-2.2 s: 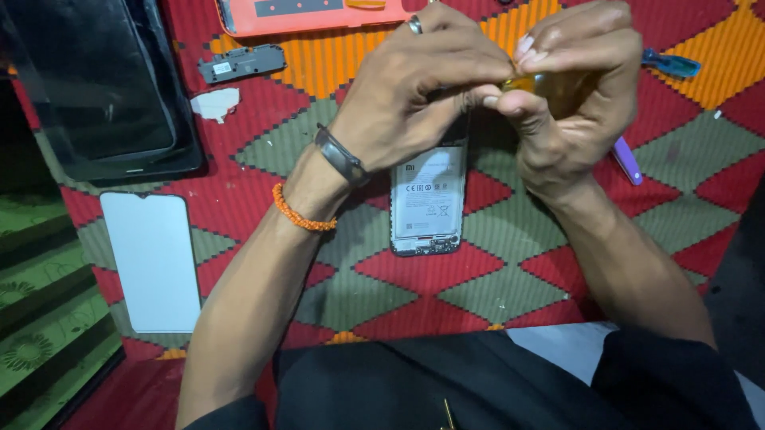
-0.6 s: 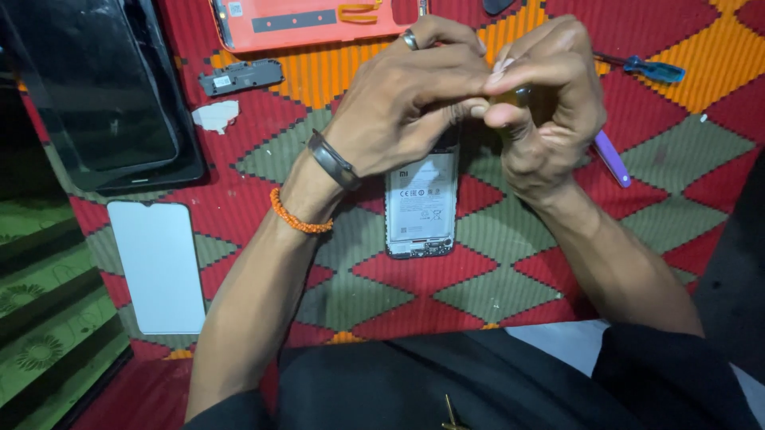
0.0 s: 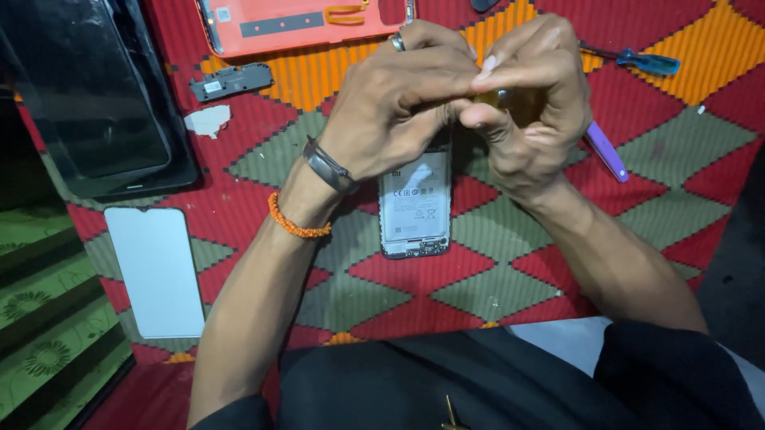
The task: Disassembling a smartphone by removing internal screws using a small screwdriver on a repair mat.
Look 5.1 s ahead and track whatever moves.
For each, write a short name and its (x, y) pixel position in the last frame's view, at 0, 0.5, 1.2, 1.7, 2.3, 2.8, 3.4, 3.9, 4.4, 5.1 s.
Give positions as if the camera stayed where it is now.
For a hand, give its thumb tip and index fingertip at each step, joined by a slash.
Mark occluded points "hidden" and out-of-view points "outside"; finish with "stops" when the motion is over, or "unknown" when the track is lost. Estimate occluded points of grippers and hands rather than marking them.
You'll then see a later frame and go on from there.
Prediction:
yellow-handled screwdriver: (493, 98) (495, 98) (491, 84) (603, 119) (540, 153) (529, 147) (530, 149) (542, 168) (508, 216) (500, 226)
tiny screw: hidden hidden hidden hidden hidden hidden hidden (383, 220) (423, 227) (419, 222)
left hand: (473, 102)/(492, 91) (472, 98)/(477, 107) (483, 111)/(486, 84) (408, 269)/(401, 164) (420, 257)/(394, 179) (291, 178)/(279, 168) (295, 154)/(287, 167) (378, 223)/(371, 218) (416, 231)/(412, 229) (414, 227)/(410, 220)
right hand: (468, 119)/(483, 82) (497, 123)/(466, 98) (518, 93)/(486, 67) (663, 102)/(643, 77) (584, 111)/(552, 99) (567, 110)/(538, 99) (564, 114)/(537, 103) (605, 158)/(582, 126) (563, 216)/(551, 182) (551, 238)/(545, 199)

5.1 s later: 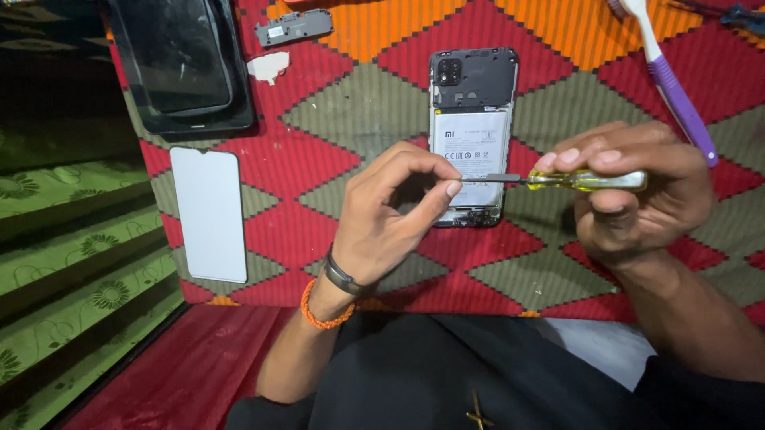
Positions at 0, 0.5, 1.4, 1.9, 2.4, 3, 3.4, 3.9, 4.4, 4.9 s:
yellow-handled screwdriver: (552, 180) (557, 170) (624, 59) (575, 65) (563, 64) (556, 69) stops
black plastic speaker module: (294, 27) (294, 27) (294, 27) (295, 28) (294, 27) (469, 185) (483, 201) (469, 231) (461, 220) (455, 221)
left hand: (456, 184)/(452, 177) (456, 183)/(454, 175) (373, 150)/(370, 134) (268, 55)/(270, 15) (272, 49)/(266, 12) (455, 213)/(441, 194) (467, 222)/(465, 193) (442, 236)/(443, 216) (433, 230)/(426, 203) (428, 229)/(419, 203)
right hand: (610, 203)/(607, 162) (615, 182)/(612, 146) (634, 92)/(650, 77) (558, 93)/(555, 91) (555, 116)/(544, 93) (520, 160)/(525, 128) (495, 205)/(481, 184) (481, 257)/(476, 218) (480, 234)/(483, 205) (474, 231)/(477, 206)

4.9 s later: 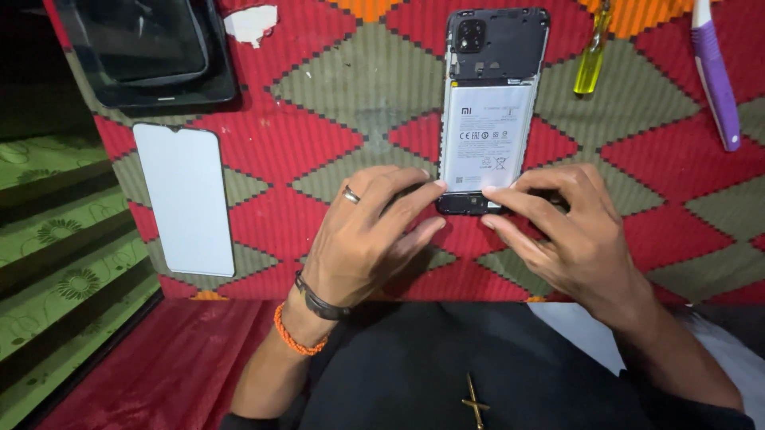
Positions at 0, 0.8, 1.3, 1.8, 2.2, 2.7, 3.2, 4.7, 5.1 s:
yellow-handled screwdriver: (595, 33) (595, 33) (595, 33) (676, 133) (731, 177) (619, 247) (583, 241) (558, 250) (556, 258)
black plastic speaker module: (469, 204) (483, 204) (489, 205) (486, 204) (489, 202) (486, 201) (485, 201) (490, 204) (490, 204)
left hand: (444, 216)/(437, 187) (456, 216)/(476, 202) (467, 215)/(469, 208) (468, 215)/(470, 207) (482, 232)/(484, 205) (487, 233)/(493, 203) (485, 227)/(493, 202) (528, 246)/(527, 228) (541, 250)/(553, 231)
right hand: (489, 215)/(495, 189) (499, 210)/(501, 205) (579, 66)/(622, 53) (708, 151)/(729, 137) outside (643, 257)/(669, 245) (592, 252)/(614, 239) (542, 283)/(579, 259) (576, 306)/(573, 262)

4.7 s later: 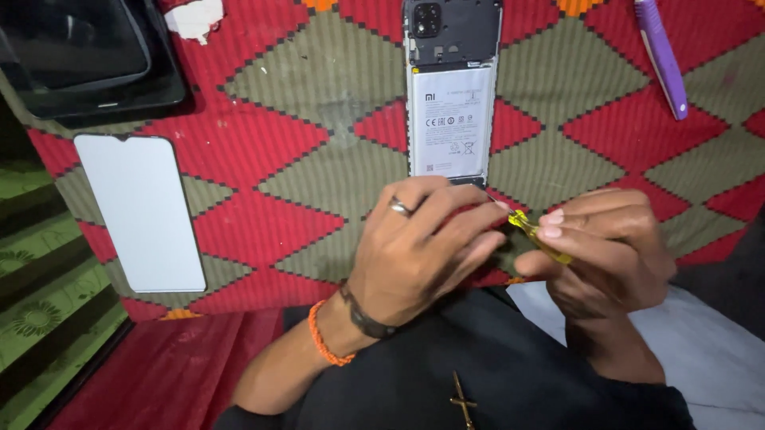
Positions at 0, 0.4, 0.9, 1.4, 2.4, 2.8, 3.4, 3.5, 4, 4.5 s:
left hand: (501, 226)/(498, 208) (514, 228)/(523, 208) (508, 223)/(530, 211) (508, 215)/(527, 203) (516, 221)/(527, 205) (497, 214)/(527, 202) (521, 218)/(527, 201) (517, 212)/(532, 204) (522, 220)/(530, 199) (531, 214)/(525, 205)
right hand: (518, 262)/(550, 235) (551, 280)/(545, 237) (535, 274)/(548, 235) (546, 277)/(549, 236) (523, 271)/(551, 243) (523, 258)/(527, 237) (533, 263)/(561, 234) (550, 251)/(547, 238) (540, 271)/(561, 231) (542, 262)/(561, 232)

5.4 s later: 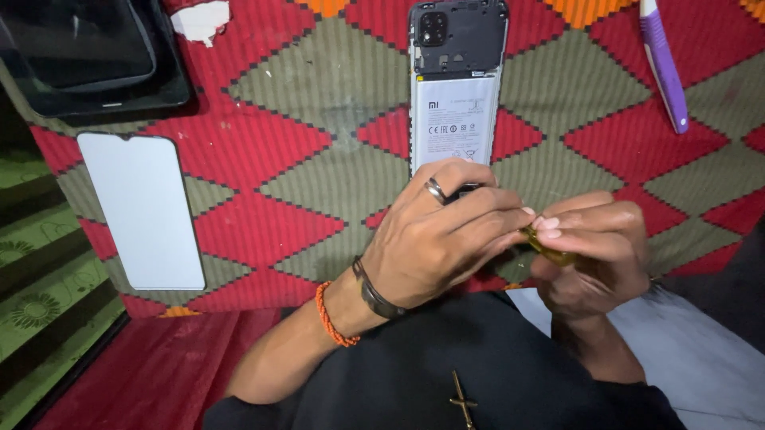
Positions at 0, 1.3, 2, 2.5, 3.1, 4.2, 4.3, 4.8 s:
yellow-handled screwdriver: (534, 240) (520, 233) (534, 248) (537, 250) (540, 256) (531, 256) stops
left hand: (524, 228)/(525, 208) (524, 236)/(526, 208) (513, 226)/(531, 215) (517, 225)/(534, 220) (509, 225)/(536, 223) (514, 233)/(529, 217) (513, 231)/(529, 216) (516, 238)/(535, 221)
right hand: (536, 264)/(550, 234) (522, 271)/(531, 244) (513, 266)/(535, 243) (534, 281)/(529, 245) (524, 275)/(525, 246) (516, 278)/(519, 249) (516, 277)/(520, 249) (510, 271)/(524, 246)

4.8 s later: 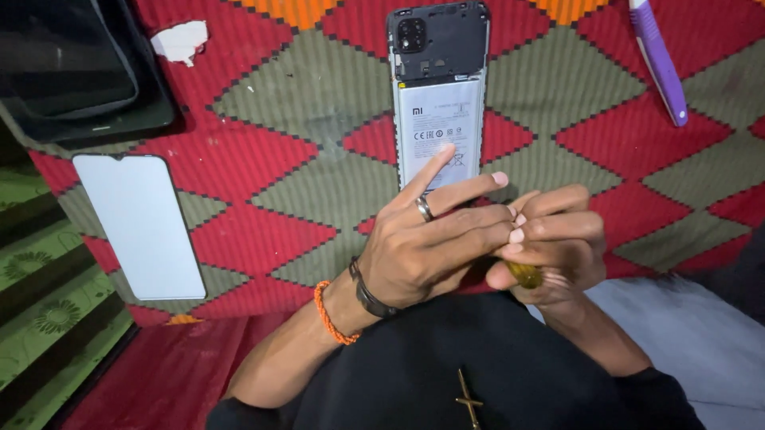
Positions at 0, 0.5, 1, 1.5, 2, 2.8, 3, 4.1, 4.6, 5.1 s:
yellow-handled screwdriver: (515, 264) (518, 263) (596, 270) (648, 113) (354, 79) (496, 133) (503, 144) (488, 155) (482, 163) (480, 170)
tiny screw: hidden hidden hidden hidden (271, 96) (391, 150) (400, 160) (389, 164) stops
left hand: (495, 248)/(516, 229) (503, 260)/(519, 234) (450, 207)/(481, 173) (281, 130)/(270, 101) (114, 119)/(124, 94) (360, 156)/(334, 134) (383, 165)/(365, 149) stops
right hand: (494, 278)/(509, 252) (494, 269)/(517, 250) (628, 329)/(637, 283) (686, 169)/(671, 109) (368, 73)/(382, 46) (551, 128)/(553, 99) (558, 142)/(564, 111) (524, 156)/(541, 131) (512, 167)/(530, 145) (509, 173)/(528, 152)

